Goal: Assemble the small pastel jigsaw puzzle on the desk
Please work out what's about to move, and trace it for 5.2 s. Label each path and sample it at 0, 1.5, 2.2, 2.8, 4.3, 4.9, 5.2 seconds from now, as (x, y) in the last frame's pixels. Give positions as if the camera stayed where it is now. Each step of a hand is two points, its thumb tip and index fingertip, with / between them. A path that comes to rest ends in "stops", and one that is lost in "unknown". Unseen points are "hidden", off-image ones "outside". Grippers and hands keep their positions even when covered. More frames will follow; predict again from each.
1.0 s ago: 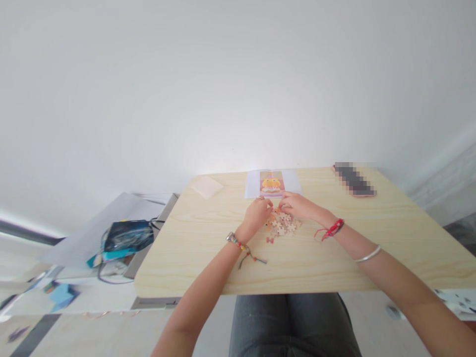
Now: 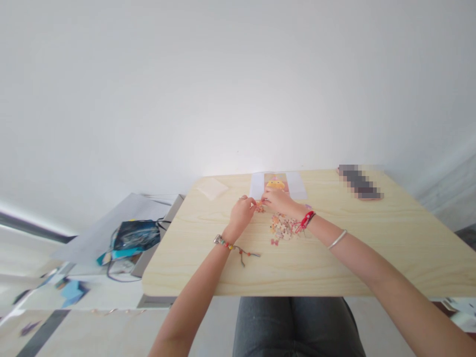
left hand: (254, 206)/(256, 207) (257, 207)/(257, 206) (268, 228)/(269, 223) (274, 222)/(275, 224) (269, 226)/(270, 222) (271, 220)/(271, 223) (267, 215)/(267, 222)
right hand: (263, 202)/(263, 204) (263, 206)/(263, 206) (284, 220)/(281, 221) (284, 223)/(283, 227) (282, 222)/(280, 224) (282, 220)/(282, 224) (277, 215)/(278, 218)

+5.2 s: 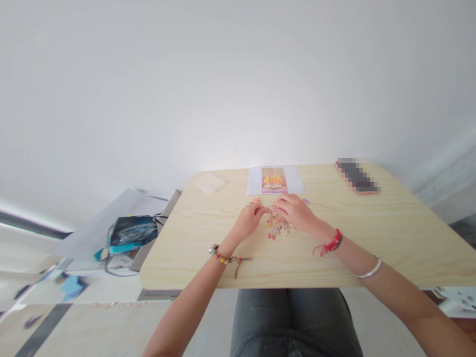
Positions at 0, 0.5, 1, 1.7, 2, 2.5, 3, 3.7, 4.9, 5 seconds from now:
orange patterned jigsaw piece: (267, 210) (253, 209) hidden hidden hidden hidden hidden hidden hidden hidden
yellow-orange jigsaw piece: hidden hidden hidden (268, 220) (267, 218) (255, 206) hidden hidden hidden hidden
purple jigsaw piece: hidden hidden hidden hidden hidden hidden hidden (277, 223) (304, 201) (302, 203)
left hand: (264, 210)/(264, 216) (247, 209)/(251, 210) (258, 224)/(259, 220) (262, 223)/(261, 224) (259, 220)/(260, 219) (249, 207)/(249, 207) (247, 215)/(248, 212) (274, 231)/(272, 231) unknown
right hand: (274, 209)/(275, 212) (258, 207)/(259, 209) (280, 215)/(280, 218) (276, 217)/(275, 220) (273, 218)/(275, 221) (259, 206)/(261, 209) (272, 207)/(275, 211) (279, 226)/(280, 230) (308, 199)/(307, 204) (307, 200)/(307, 204)

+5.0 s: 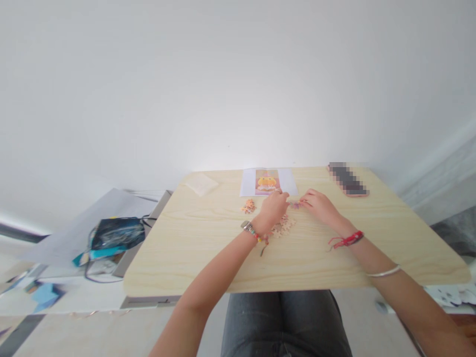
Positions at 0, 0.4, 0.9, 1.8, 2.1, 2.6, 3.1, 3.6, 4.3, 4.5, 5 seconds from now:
yellow-orange jigsaw piece: hidden hidden (284, 219) (264, 215) (248, 205) hidden hidden hidden hidden hidden hidden
left hand: (288, 200)/(287, 200) (264, 231)/(266, 227) (280, 224)/(282, 223) (258, 216)/(260, 217) (243, 208)/(244, 207) (255, 231)/(257, 227) (264, 233)/(263, 231) (267, 231)/(267, 225) (268, 230)/(269, 231) (267, 226)/(269, 222) (267, 224)/(268, 223)
right hand: (300, 202)/(301, 206) (290, 228)/(287, 228) (291, 218)/(288, 222) (270, 214)/(269, 216) (253, 206)/(253, 209) (275, 218)/(276, 221) (274, 228)/(272, 231) (277, 225)/(275, 229) (275, 229)/(276, 231) (279, 217)/(277, 223) (275, 217)/(276, 226)

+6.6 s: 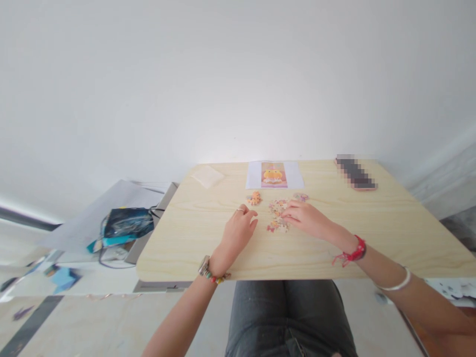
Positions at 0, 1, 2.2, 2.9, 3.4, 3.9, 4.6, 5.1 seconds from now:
pink-purple jigsaw piece: hidden (288, 222) (303, 196) hidden hidden hidden hidden hidden
peach jigsaw piece: hidden hidden hidden (296, 212) (294, 212) (277, 211) (255, 199) hidden
left hand: (254, 220)/(256, 217) (280, 223)/(283, 222) (283, 199)/(283, 199) (290, 215)/(292, 212) (286, 218)/(285, 221) (272, 215)/(270, 218) (245, 205)/(247, 203) (269, 227)/(269, 227)
right hand: (285, 218)/(283, 223) (288, 221)/(291, 232) (307, 197)/(304, 201) (300, 213)/(298, 215) (299, 214)/(301, 214) (284, 211)/(281, 213) (263, 197)/(264, 199) (278, 227)/(277, 228)

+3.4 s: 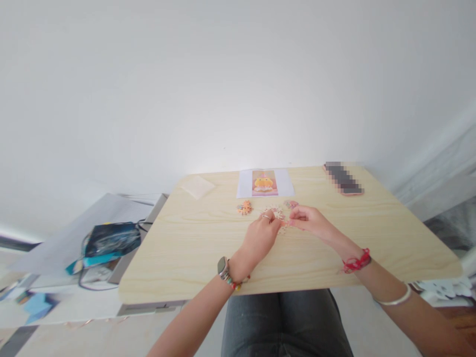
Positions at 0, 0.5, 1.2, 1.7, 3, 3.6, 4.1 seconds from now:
peach jigsaw piece: (284, 221) (267, 221) (246, 209) hidden hidden hidden hidden
orange jigsaw piece: hidden hidden hidden (264, 233) (250, 207) hidden hidden
left hand: (277, 227)/(276, 230) (263, 224)/(261, 227) (236, 215)/(238, 213) (260, 237)/(261, 237) (247, 213)/(247, 211) (240, 223)/(242, 217) (259, 241)/(257, 240)
right hand: (289, 223)/(291, 223) (274, 220)/(271, 223) (254, 206)/(255, 208) (269, 237)/(268, 238) (253, 211)/(253, 211) (264, 213)/(262, 214) (268, 240)/(269, 242)

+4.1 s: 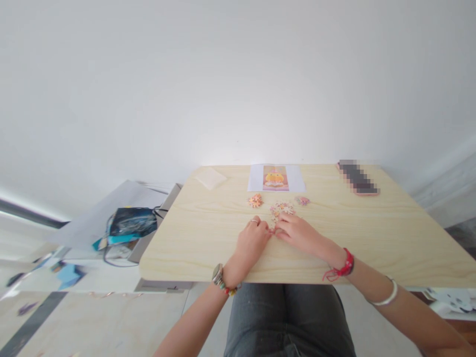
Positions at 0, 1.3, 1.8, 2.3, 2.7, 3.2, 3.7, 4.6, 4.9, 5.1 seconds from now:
pink jigsaw piece: (273, 231) (301, 201) (301, 201) hidden hidden hidden hidden hidden hidden hidden
mauve jigsaw piece: hidden hidden hidden hidden (280, 222) (274, 219) (264, 218) (302, 198) hidden hidden
left hand: (268, 233)/(266, 232) (294, 201)/(296, 199) (286, 199)/(286, 199) (269, 231)/(271, 226) (277, 228)/(279, 223) (271, 223)/(272, 219) (260, 222)/(260, 218) (295, 196)/(294, 195) (276, 207)/(277, 203) (267, 223)/(269, 216)
right hand: (278, 233)/(278, 235) (305, 202)/(305, 203) (307, 204)/(305, 201) (288, 229)/(286, 228) (286, 227)/(284, 226) (281, 221)/(278, 220) (270, 221)/(269, 220) (305, 195)/(303, 199) (303, 202)/(300, 207) (297, 220)/(294, 221)

